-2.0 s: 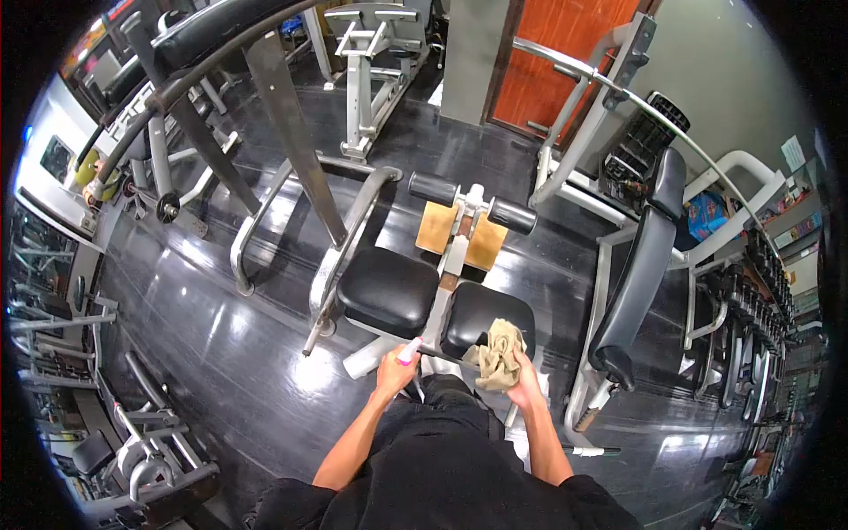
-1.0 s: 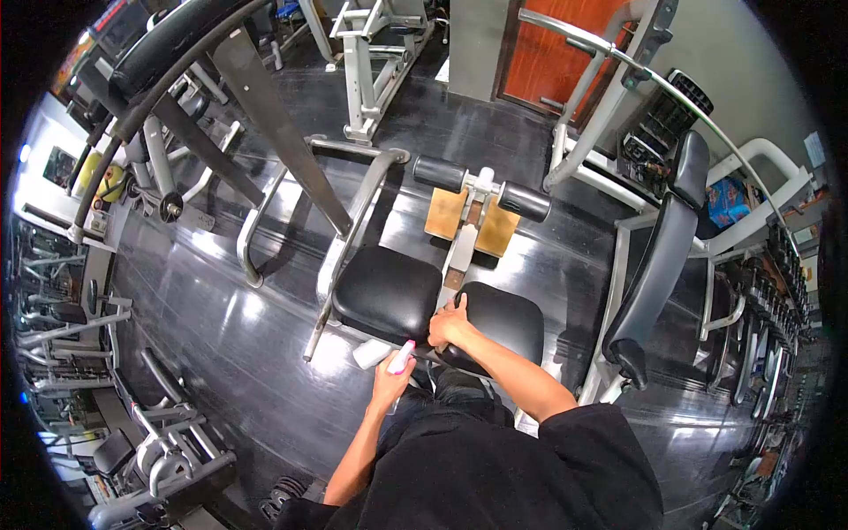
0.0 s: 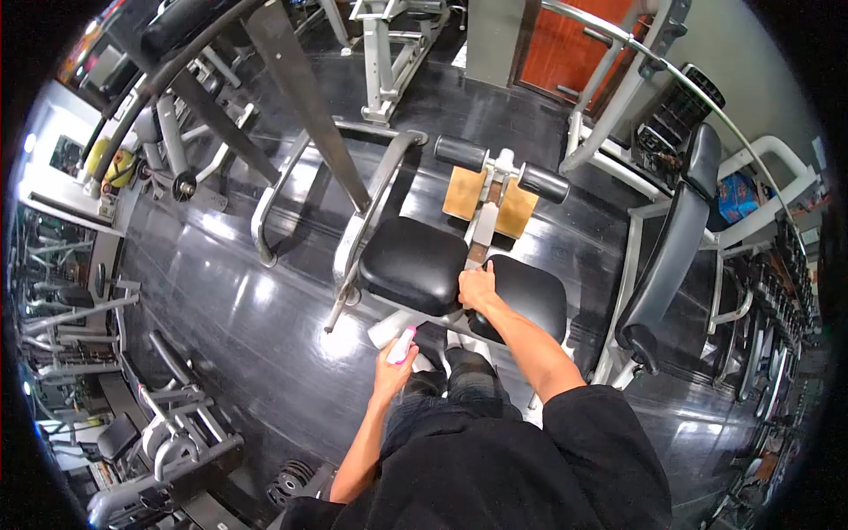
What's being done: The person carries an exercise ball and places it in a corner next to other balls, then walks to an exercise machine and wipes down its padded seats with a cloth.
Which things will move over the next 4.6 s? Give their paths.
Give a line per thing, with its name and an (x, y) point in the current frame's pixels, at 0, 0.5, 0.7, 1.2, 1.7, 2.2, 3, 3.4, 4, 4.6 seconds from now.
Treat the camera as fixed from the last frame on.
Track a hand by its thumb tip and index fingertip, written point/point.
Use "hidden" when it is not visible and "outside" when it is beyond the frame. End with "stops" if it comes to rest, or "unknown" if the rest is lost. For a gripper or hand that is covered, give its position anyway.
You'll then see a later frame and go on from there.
pink and white spray bottle: (400, 347) (392, 373) (400, 373) (397, 351) (396, 333) (398, 337) (401, 336) (401, 334) (393, 344) (392, 349)
beige cloth: hidden hidden hidden hidden (481, 224) (477, 257) (494, 234) (487, 245) (482, 238) (475, 257)
left hand: (416, 348)/(412, 344) (406, 374)/(404, 371) (414, 375)/(412, 372) (413, 352)/(411, 349) (412, 331)/(411, 329) (415, 336)/(412, 334) (418, 334)/(417, 333) (418, 333)/(415, 329) (411, 342)/(408, 339) (410, 345)/(409, 344)
right hand: (465, 294)/(468, 283) (466, 288)/(469, 282) (464, 296)/(466, 293) (457, 319)/(460, 314) (477, 232)/(480, 229) (473, 268)/(481, 266) (502, 246)/(498, 235) (488, 244)/(484, 233) (488, 241)/(491, 222) (467, 286)/(468, 289)

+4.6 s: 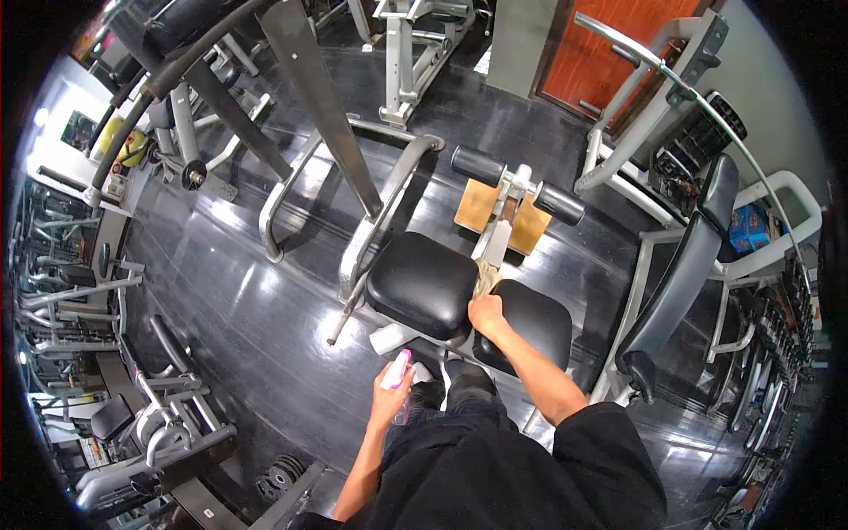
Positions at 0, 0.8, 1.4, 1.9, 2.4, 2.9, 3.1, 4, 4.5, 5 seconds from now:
pink and white spray bottle: (395, 371) (390, 386) (407, 441) (449, 456) (476, 439) (512, 438) (516, 431) (500, 437) (493, 437) (488, 438)
beige cloth: (485, 280) (448, 361) (457, 435) (478, 430) (534, 446) (585, 436) (589, 436) (536, 402) (538, 399) (561, 355)
left hand: (413, 369)/(412, 367) (407, 391)/(407, 384) (425, 455)/(435, 443) (459, 471)/(469, 460) (486, 452)/(486, 444) (520, 443)/(515, 434) (524, 436)/(517, 429) (511, 438)/(505, 434) (505, 439)/(499, 435) (501, 438)/(495, 434)
right hand: (475, 309)/(476, 311) (446, 397)/(442, 385) (478, 428)/(475, 415) (484, 446)/(481, 426) (554, 454)/(548, 437) (603, 442)/(596, 429) (606, 441)/(599, 428) (544, 404)/(542, 392) (550, 400)/(552, 387) (559, 368)/(562, 361)

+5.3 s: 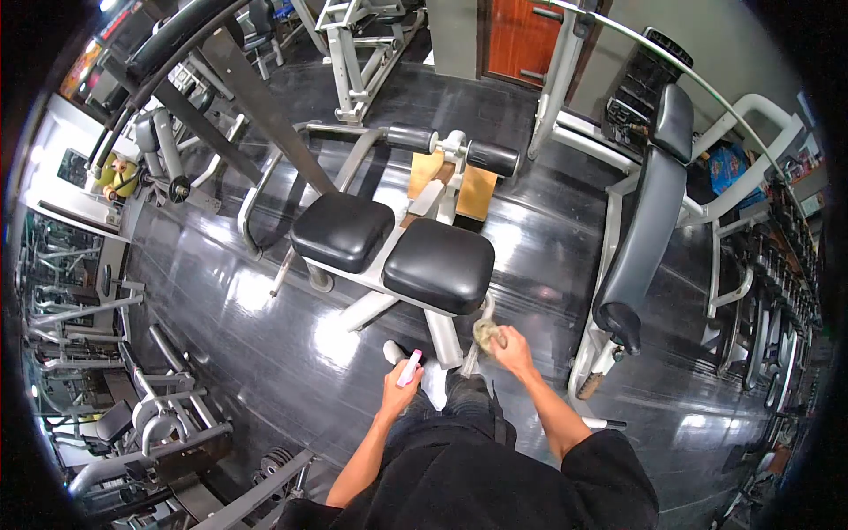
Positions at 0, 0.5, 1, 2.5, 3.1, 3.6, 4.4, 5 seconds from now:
pink and white spray bottle: (409, 370) (402, 373) (398, 374) (358, 320) (355, 265) (371, 277) (399, 296) (387, 298)
beige cloth: (486, 333) (498, 289) (487, 375) (494, 344) (463, 253) (468, 254) (528, 288) (454, 266)
left hand: (422, 370)/(417, 366) (415, 373)/(410, 368) (409, 374)/(405, 370) (372, 320)/(371, 318) (371, 280)/(372, 263) (386, 280)/(386, 274) (410, 295)/(405, 296) (402, 297)/(396, 298)
right hand: (495, 339)/(498, 324) (495, 292)/(500, 293) (491, 357)/(480, 361) (494, 341)/(499, 343) (471, 261)/(481, 249) (473, 259)/(484, 250) (539, 287)/(537, 285) (446, 284)/(457, 262)

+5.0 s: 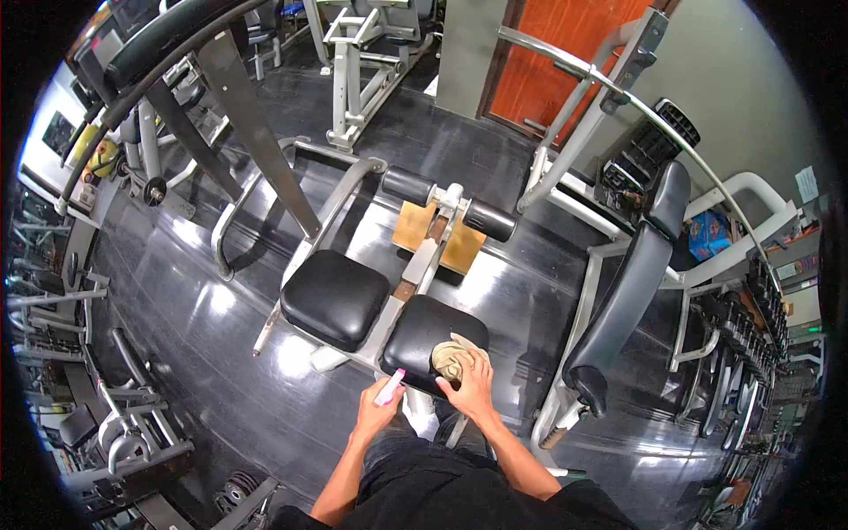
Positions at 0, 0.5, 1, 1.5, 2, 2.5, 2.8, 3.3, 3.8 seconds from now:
pink and white spray bottle: (388, 388) (374, 395) (370, 398) (372, 399) (382, 403) (390, 404) (394, 404) (401, 404) (383, 412)
beige cloth: (456, 359) (443, 305) (446, 301) (406, 295) (452, 305) (498, 344) (478, 315) (487, 340) (453, 300)
left hand: (404, 389)/(397, 388) (388, 394)/(383, 394) (385, 396)/(380, 395) (388, 396)/(382, 395) (397, 401)/(392, 400) (405, 403)/(400, 401) (410, 403)/(405, 402) (418, 403)/(412, 399) (398, 409)/(394, 408)
right hand: (447, 377)/(459, 355) (445, 308)/(450, 297) (450, 305)/(450, 295) (412, 301)/(408, 291) (453, 309)/(454, 299) (500, 332)/(503, 328) (480, 315)/(486, 311) (494, 339)/(497, 335) (452, 303)/(457, 294)

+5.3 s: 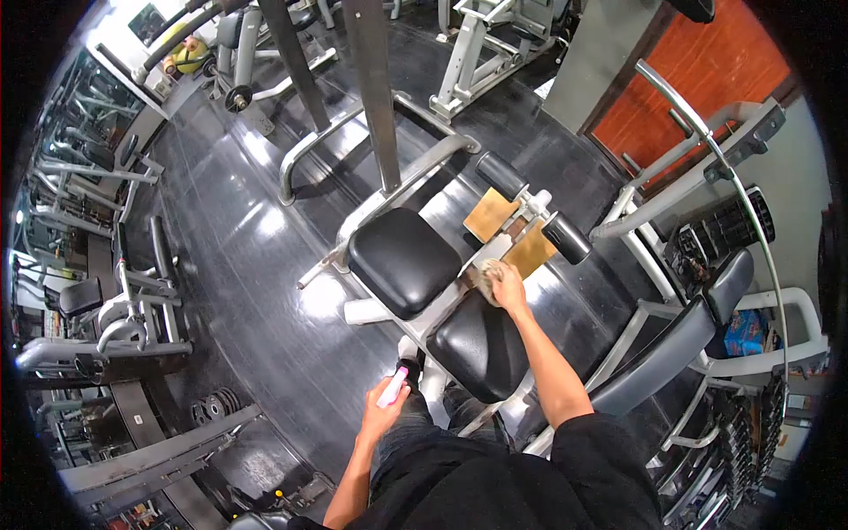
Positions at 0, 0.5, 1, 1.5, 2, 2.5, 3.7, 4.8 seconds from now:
pink and white spray bottle: (392, 388) (400, 381) (399, 385) (404, 381) (400, 396) (431, 398) (433, 398) (384, 428)
beige cloth: (488, 278) (447, 332) (495, 291) (496, 317) (495, 324) (542, 298) (506, 398) (522, 390)
left hand: (408, 389)/(404, 385) (416, 383)/(413, 379) (416, 386)/(412, 382) (421, 383)/(417, 379) (418, 396)/(413, 392) (449, 399)/(445, 394) (451, 399)/(447, 396) (403, 427)/(399, 425)
right hand: (484, 280)/(485, 271) (455, 345)/(448, 332) (491, 302)/(496, 293) (506, 310)/(508, 304) (488, 337)/(488, 328) (538, 308)/(539, 304) (506, 402)/(510, 397) (516, 396)/(523, 387)

